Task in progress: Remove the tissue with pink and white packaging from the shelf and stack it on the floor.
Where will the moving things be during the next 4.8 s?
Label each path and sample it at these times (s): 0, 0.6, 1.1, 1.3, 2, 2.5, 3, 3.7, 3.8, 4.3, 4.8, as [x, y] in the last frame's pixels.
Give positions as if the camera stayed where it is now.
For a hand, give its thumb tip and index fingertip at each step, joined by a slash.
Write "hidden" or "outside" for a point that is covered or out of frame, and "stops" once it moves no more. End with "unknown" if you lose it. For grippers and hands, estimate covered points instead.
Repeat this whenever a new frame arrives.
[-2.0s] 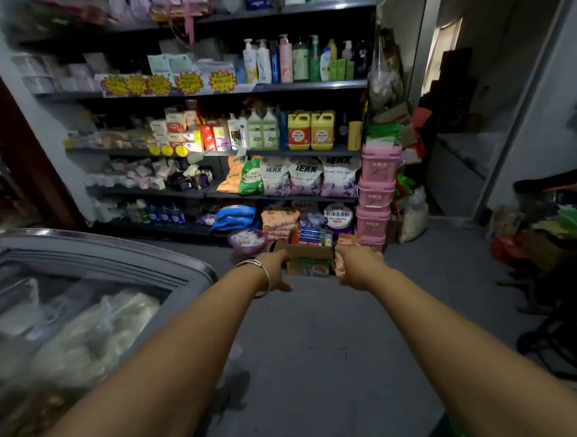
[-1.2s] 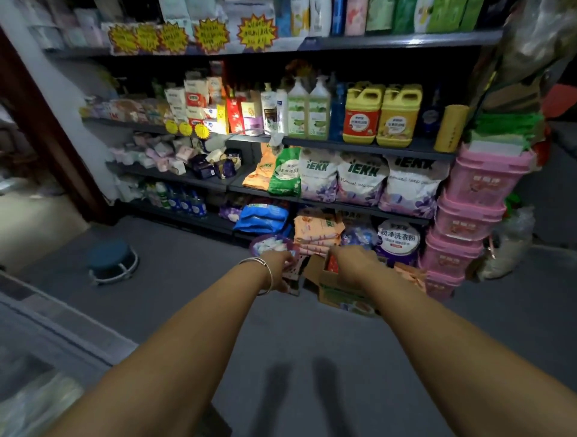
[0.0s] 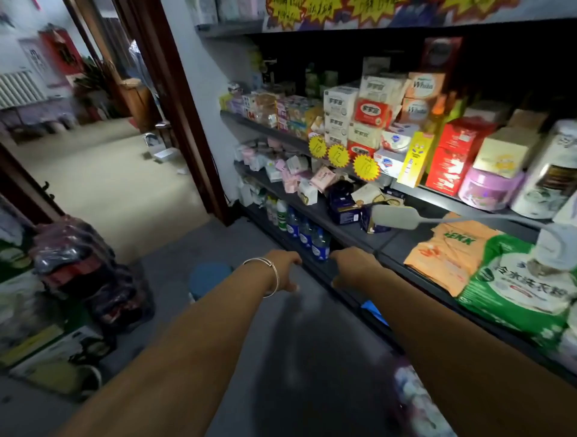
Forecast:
small white and mint tissue pack: hidden hidden [293, 164] [293, 164] [293, 164] [293, 164] [295, 163] [284, 158] [281, 158] [279, 159] [286, 164]
large pink-sided tissue pack: hidden hidden [281, 164] [281, 164] [281, 164] [281, 164] [280, 167] [275, 161] [272, 160] [263, 159] [269, 165]
left hand: [299, 288]/[299, 259] [244, 190]/[251, 179] [259, 169]/[267, 162] [259, 166]/[267, 161] [263, 170]/[273, 168] [271, 172]/[274, 171] [279, 168]/[280, 161] [274, 160]/[277, 151] [270, 158]/[273, 149] [262, 155]/[264, 147] [273, 171]/[279, 161]
right hand: [334, 280]/[333, 260] [265, 195]/[271, 188] [275, 170]/[282, 164] [273, 169]/[279, 166] [273, 171]/[282, 168] [282, 166]/[287, 164] [291, 166]/[300, 153] [282, 161]/[288, 156] [279, 160]/[285, 155] [276, 159]/[284, 159] [283, 166]/[289, 162]

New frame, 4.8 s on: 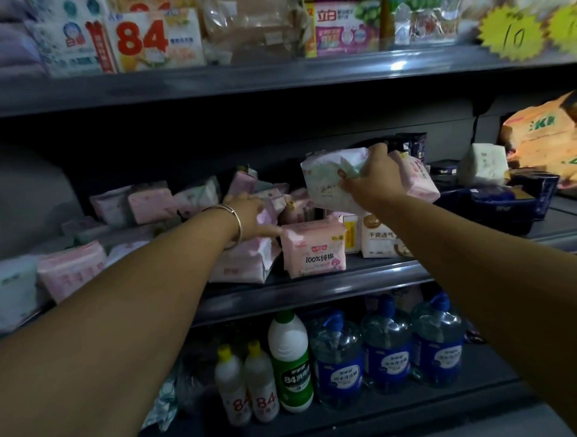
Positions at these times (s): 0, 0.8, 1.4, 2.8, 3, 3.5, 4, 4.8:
small white and mint tissue pack: [332, 178] [308, 176] [322, 170] [265, 174] [251, 176] [253, 179] [270, 175] [407, 313]
large pink-sided tissue pack: [266, 214] [203, 228] stops
small pink and mint tissue pack: [197, 196] [197, 196] [197, 196] hidden [210, 186] [214, 191] [225, 158] [321, 266]
left hand: [278, 232]/[260, 207] [263, 217]/[257, 191] [291, 204]/[289, 204] [232, 192]/[221, 188] [223, 196]/[209, 182] [221, 196]/[197, 172] [226, 189]/[207, 149] [296, 289]/[291, 229]
right hand: [342, 178]/[361, 156] [314, 177]/[328, 157] [328, 169]/[343, 149] [268, 170]/[287, 154] [257, 175]/[273, 159] [260, 178]/[273, 161] [278, 174]/[293, 153] [411, 305]/[411, 266]

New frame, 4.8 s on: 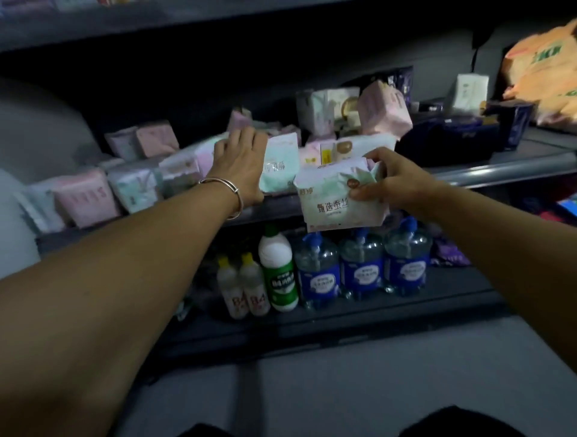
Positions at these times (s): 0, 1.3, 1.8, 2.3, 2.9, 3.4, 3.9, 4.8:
small white and mint tissue pack: [338, 195] [345, 361] [339, 361] stops
small pink and mint tissue pack: [278, 164] [310, 360] [304, 360] [299, 369] stops
small pink-sided tissue pack: [240, 120] [240, 120] [240, 120] [240, 120] [240, 120] [240, 120] [234, 126] [229, 131]
left hand: [265, 190]/[261, 141] [297, 372]/[302, 358] [301, 361]/[308, 353] [302, 322]/[302, 304] [220, 167]/[218, 154] [212, 126]/[212, 115] [231, 128]/[246, 111] [219, 121]/[235, 106]
right hand: [350, 196]/[355, 169] [360, 363]/[356, 344] [354, 371]/[356, 338] [330, 316]/[327, 311] [255, 166]/[256, 150] [248, 136]/[246, 125] [255, 134]/[252, 131] [259, 137]/[260, 117]

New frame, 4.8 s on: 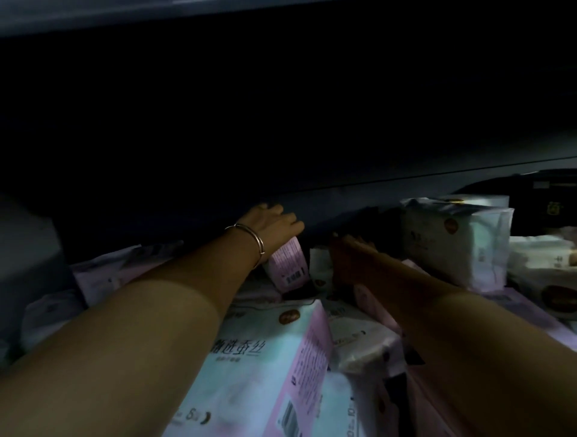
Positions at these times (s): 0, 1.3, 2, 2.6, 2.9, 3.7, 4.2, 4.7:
small pink-sided tissue pack: [287, 263] hidden outside outside outside stops
small white and mint tissue pack: [323, 268] hidden outside outside outside stops
large white and mint tissue pack: [455, 243] [455, 243] [455, 243] [455, 243] [455, 243] [455, 243] [467, 235] [436, 231]

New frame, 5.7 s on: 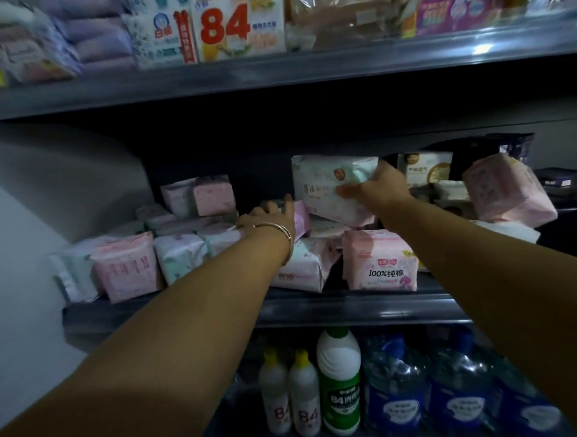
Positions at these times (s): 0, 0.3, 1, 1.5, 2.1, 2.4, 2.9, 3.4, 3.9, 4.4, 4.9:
large pink-sided tissue pack: [298, 219] [285, 218] outside outside outside outside stops
large white and mint tissue pack: [332, 187] [326, 187] [181, 362] outside outside outside outside stops
large white and mint tissue pack: [77, 268] [77, 268] [77, 268] [77, 268] [77, 268] [77, 268] [77, 268] [96, 253] [114, 238] [97, 214] [95, 213]
white, mint and pink tissue pack: [180, 255] [180, 255] [180, 255] [180, 255] [180, 255] [180, 255] [180, 255] [180, 255] [190, 265] [174, 239] [184, 268]
left hand: [277, 260]/[284, 194] [259, 233]/[265, 193] [135, 417]/[156, 375] outside outside outside [120, 386]/[128, 367] [90, 263]/[96, 241] [103, 252]/[95, 236] [85, 237]/[62, 211] [86, 236]/[60, 208]
right hand: [337, 190]/[356, 173] [332, 190]/[352, 170] [217, 358]/[233, 307] outside outside outside [166, 371]/[160, 363] [155, 256]/[186, 222] [173, 254]/[189, 227] [171, 230]/[179, 212] [150, 231]/[175, 226]

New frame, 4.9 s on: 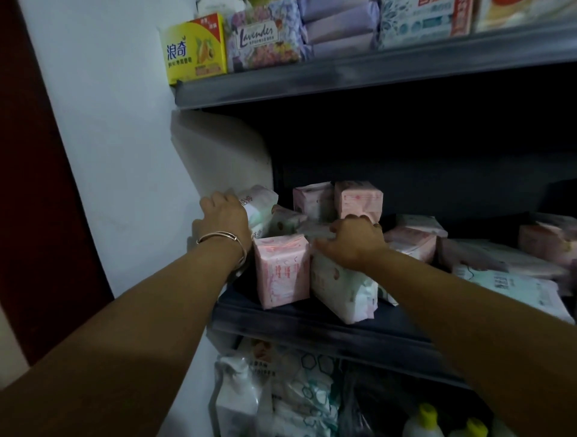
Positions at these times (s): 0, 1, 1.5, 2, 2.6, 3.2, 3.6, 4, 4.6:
large white and mint tissue pack: [255, 209] [259, 218] [265, 175] [283, 292] outside outside outside outside hidden
large white and mint tissue pack: [287, 221] [281, 219] [306, 179] [386, 260] outside outside outside outside outside
left hand: [247, 231]/[228, 200] [257, 220]/[239, 201] [258, 182]/[238, 151] [248, 277]/[236, 227] outside outside outside outside [348, 326]/[346, 299]
right hand: [313, 236]/[331, 233] [281, 210]/[291, 200] [311, 169]/[327, 151] [387, 230]/[413, 199] outside outside outside outside [432, 343]/[422, 296]

